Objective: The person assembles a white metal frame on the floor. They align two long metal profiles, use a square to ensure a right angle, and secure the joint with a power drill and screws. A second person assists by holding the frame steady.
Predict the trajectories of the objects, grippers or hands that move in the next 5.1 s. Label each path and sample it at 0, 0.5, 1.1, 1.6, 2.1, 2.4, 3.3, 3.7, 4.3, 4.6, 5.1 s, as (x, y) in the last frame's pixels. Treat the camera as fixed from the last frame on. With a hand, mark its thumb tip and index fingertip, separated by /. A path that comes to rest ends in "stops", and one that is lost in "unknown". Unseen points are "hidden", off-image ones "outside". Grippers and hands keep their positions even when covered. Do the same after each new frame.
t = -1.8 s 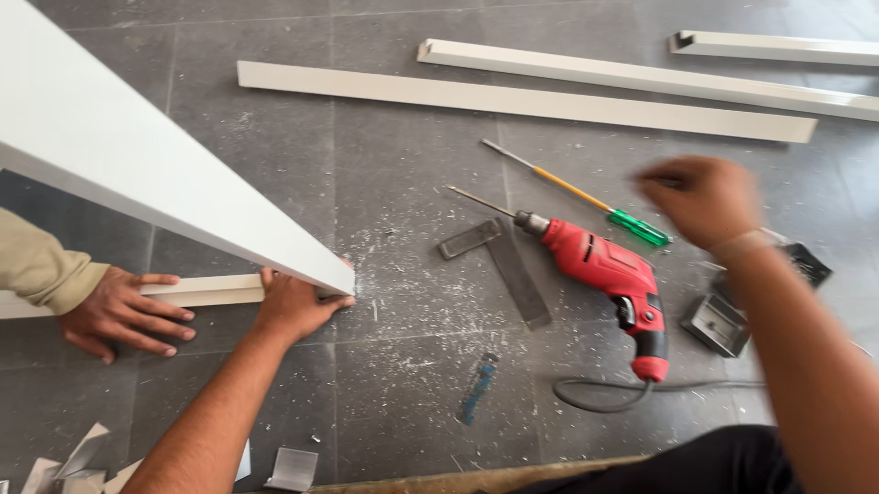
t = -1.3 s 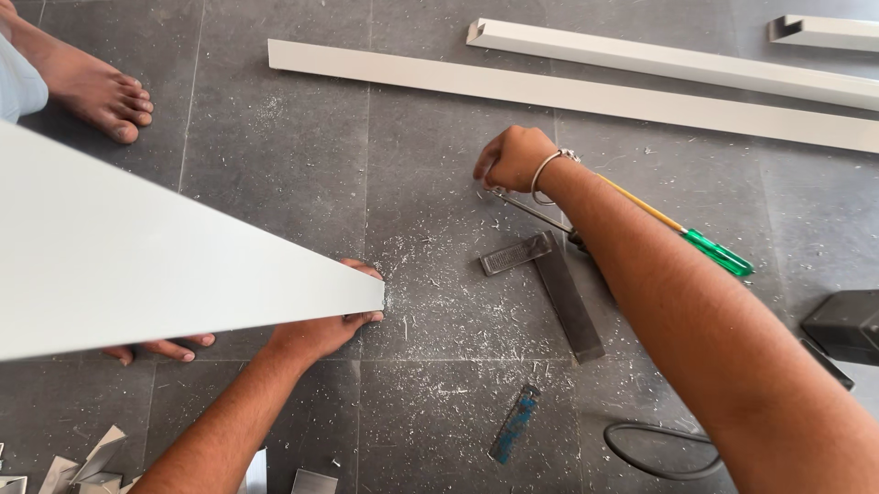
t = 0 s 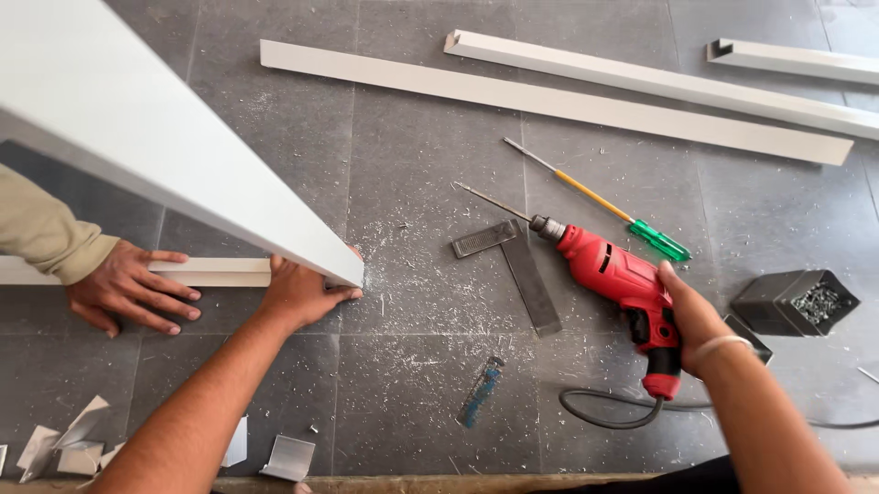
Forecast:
red power drill: (618, 277) (678, 205) (589, 293) (567, 291) (570, 303) (569, 306) (595, 309) (606, 315) (599, 309) (600, 311) (588, 307)
white metal profile: (158, 144) (138, 175) (186, 294) (188, 304) (207, 320) (227, 325) (241, 323) (240, 320) (240, 317) (241, 318) (230, 316)
left hand: (362, 296)/(357, 257) (362, 297)/(355, 262) (362, 304)/(355, 274) (360, 303)/(354, 279) (354, 302)/(349, 276) (359, 304)/(352, 271) (364, 299)/(350, 271) (364, 301)/(349, 274) (363, 298)/(350, 273) (362, 298)/(350, 274) (355, 299)/(343, 270)
right hand: (665, 264)/(639, 290) (736, 241)/(669, 223) (629, 292)/(595, 286) (605, 291)/(577, 293) (604, 296)/(580, 311) (604, 303)/(578, 308) (632, 318)/(620, 342) (648, 321)/(626, 348) (643, 322)/(633, 350) (643, 324)/(630, 347) (636, 326)/(617, 341)

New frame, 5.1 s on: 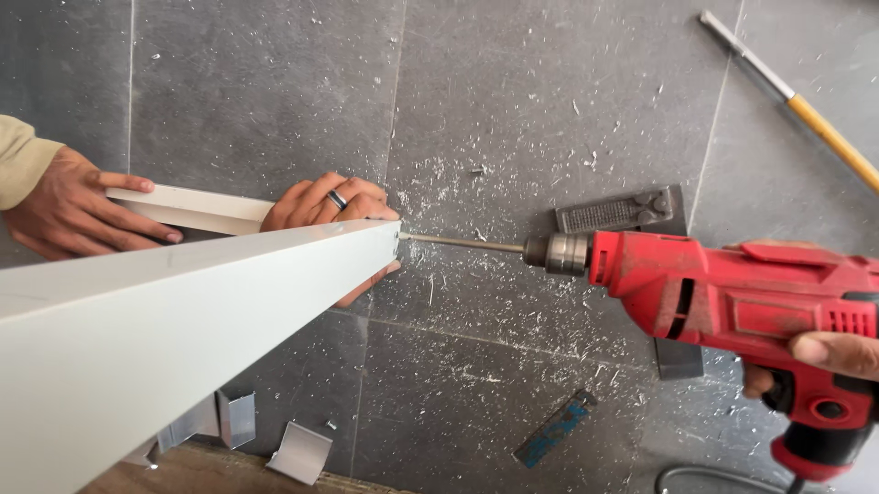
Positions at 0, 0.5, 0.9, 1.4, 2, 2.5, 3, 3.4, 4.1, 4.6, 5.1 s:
red power drill: (728, 299) (726, 327) (710, 331) (711, 321) (707, 313) (701, 314) (828, 322) (871, 335) outside stops
white metal profile: (192, 316) (126, 273) (94, 241) (99, 253) (107, 302) (112, 283) outside outside outside outside hidden
white metal profile with corner brackets: (192, 209) hidden hidden hidden (190, 198) (199, 192) (159, 191) outside outside outside outside
left hand: (396, 262)/(382, 220) (392, 260)/(380, 225) (393, 261)/(386, 223) (392, 259)/(384, 221) (392, 263)/(381, 217) (388, 257)/(380, 221) (383, 234)/(358, 186) (291, 250)/(285, 221) (171, 208)/(171, 180) (202, 189)/(203, 177) (188, 184)/(194, 186)
right hand: (808, 351)/(756, 350) (800, 365)/(739, 326) (776, 358)/(726, 332) (776, 352)/(727, 310) (760, 342)/(713, 306) (757, 343)/(713, 316) outside/(796, 296) outside/(839, 284) (364, 190)/(374, 130) (371, 174)/(364, 128) (394, 204)/(391, 161)

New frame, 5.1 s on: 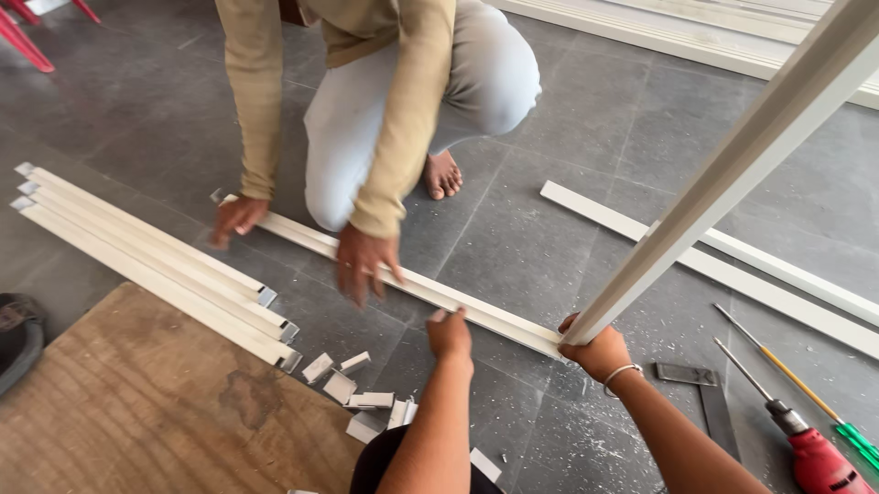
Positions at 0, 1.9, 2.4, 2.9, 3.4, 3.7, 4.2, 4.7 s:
white metal profile: (735, 172) hidden hidden outside (175, 184) (309, 245) hidden hidden
white metal profile with corner brackets: (398, 279) hidden (275, 240) (528, 360) (489, 353) (466, 335) stops
white mitred metal profile: (721, 272) (721, 272) (721, 272) (721, 272) (721, 272) (721, 272) (779, 298) (800, 325)
right hand: (561, 352)/(564, 330) outside outside/(845, 89) (601, 407)/(600, 351) (540, 401)/(543, 360) (525, 399)/(533, 366) (790, 337)/(788, 304) (776, 346)/(783, 326)

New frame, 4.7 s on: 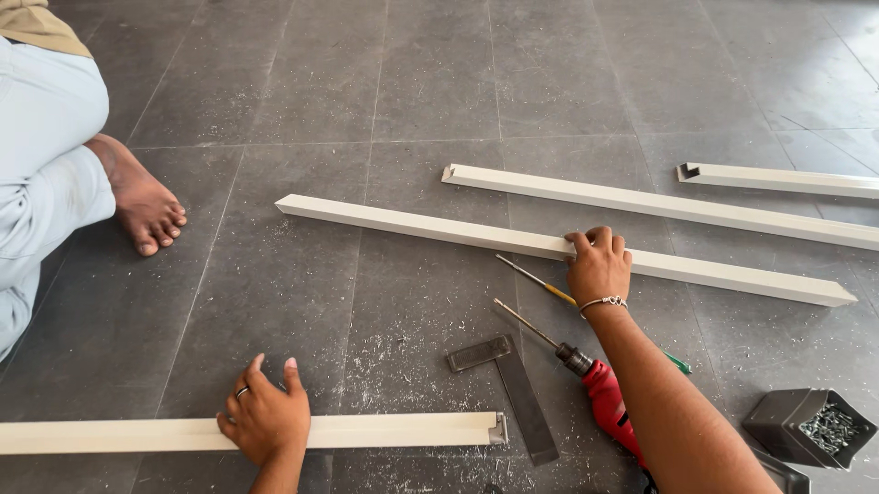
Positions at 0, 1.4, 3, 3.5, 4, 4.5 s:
white metal profile with corner brackets: (206, 434) (233, 420) (110, 477) stops
white mitred metal profile: (563, 248) (670, 137) outside hidden hidden hidden
left hand: (291, 365)/(255, 360) (343, 406)/(317, 373) outside unknown
right hand: (570, 262)/(569, 239) (717, 205)/(719, 175) unknown

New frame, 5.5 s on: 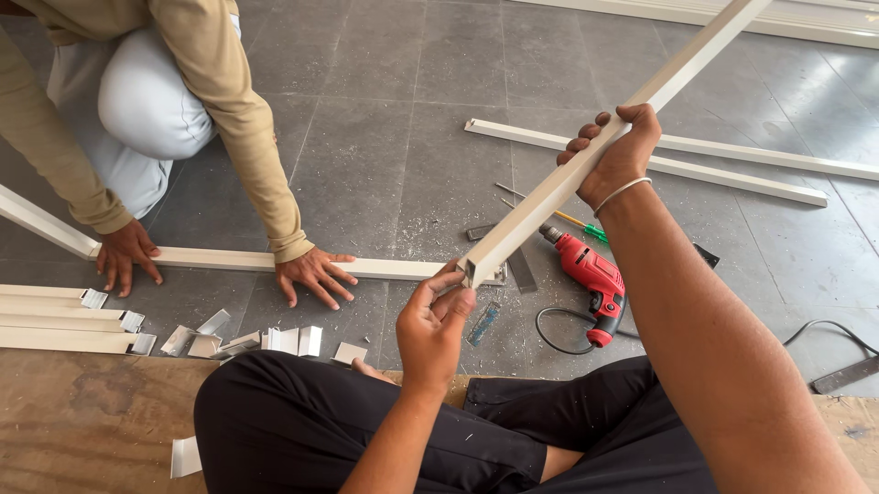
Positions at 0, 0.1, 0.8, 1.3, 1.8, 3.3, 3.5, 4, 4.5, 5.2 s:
white metal profile with corner brackets: (261, 261) (261, 261) (261, 261) (274, 263) (267, 265) (263, 265) (256, 265) (260, 268) (257, 268) (321, 278)
white mitred metal profile: (625, 121) (621, 121) (604, 144) (536, 129) (477, 146) (505, 140) (499, 134) (523, 160) (514, 155) (555, 140)
left hand: (469, 294)/(462, 277) (471, 291)/(460, 275) (480, 287)/(460, 242) (508, 286)/(503, 261) (503, 295)/(495, 274) (491, 298)/(481, 258) (492, 291)/(487, 262) (502, 304)/(487, 274) (494, 298)/(488, 274) (489, 293)/(485, 271)
right hand: (623, 109)/(610, 123) (622, 109)/(609, 123) (613, 108)/(606, 109) (527, 162)/(530, 147) (494, 202)/(501, 180) (487, 220)/(510, 202) (489, 223)/(508, 201) (504, 231)/(519, 209) (504, 233)/(515, 209) (503, 243)/(510, 223)

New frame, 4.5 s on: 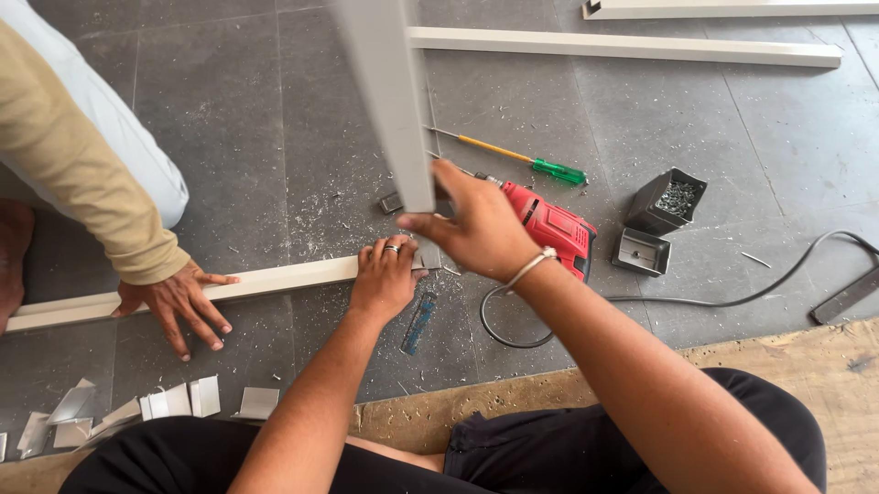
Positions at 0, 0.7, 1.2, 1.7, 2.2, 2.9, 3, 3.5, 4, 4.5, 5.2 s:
white metal profile with corner brackets: (117, 303) (210, 284) (227, 283) (217, 286) (200, 288) (124, 303) (123, 302) (43, 318) (186, 296) (183, 297) hidden
white mitred metal profile: (391, 96) (458, 52) (411, 53) (397, 59) (391, 61) (181, 104) (184, 108) (188, 138) (171, 194) (194, 237) (168, 253)
left hand: (433, 270)/(420, 241) (427, 261)/(419, 234) (430, 261)/(420, 234) (425, 262)/(413, 233) (411, 263)/(401, 233) (337, 278)/(322, 243) (344, 285)/(327, 253) (346, 283)/(344, 245) (342, 282)/(338, 254) (338, 281)/(332, 261) (341, 279)/(335, 261)
right hand: (402, 225)/(414, 178) (412, 227)/(419, 191) (396, 233)/(409, 193) (385, 237)/(394, 189) (369, 236)/(375, 194) (239, 238)/(259, 188) (244, 239)/(271, 191) (254, 250)/(257, 194) (394, 219)/(395, 174) (693, 203)/(691, 195) (496, 140)/(503, 135)

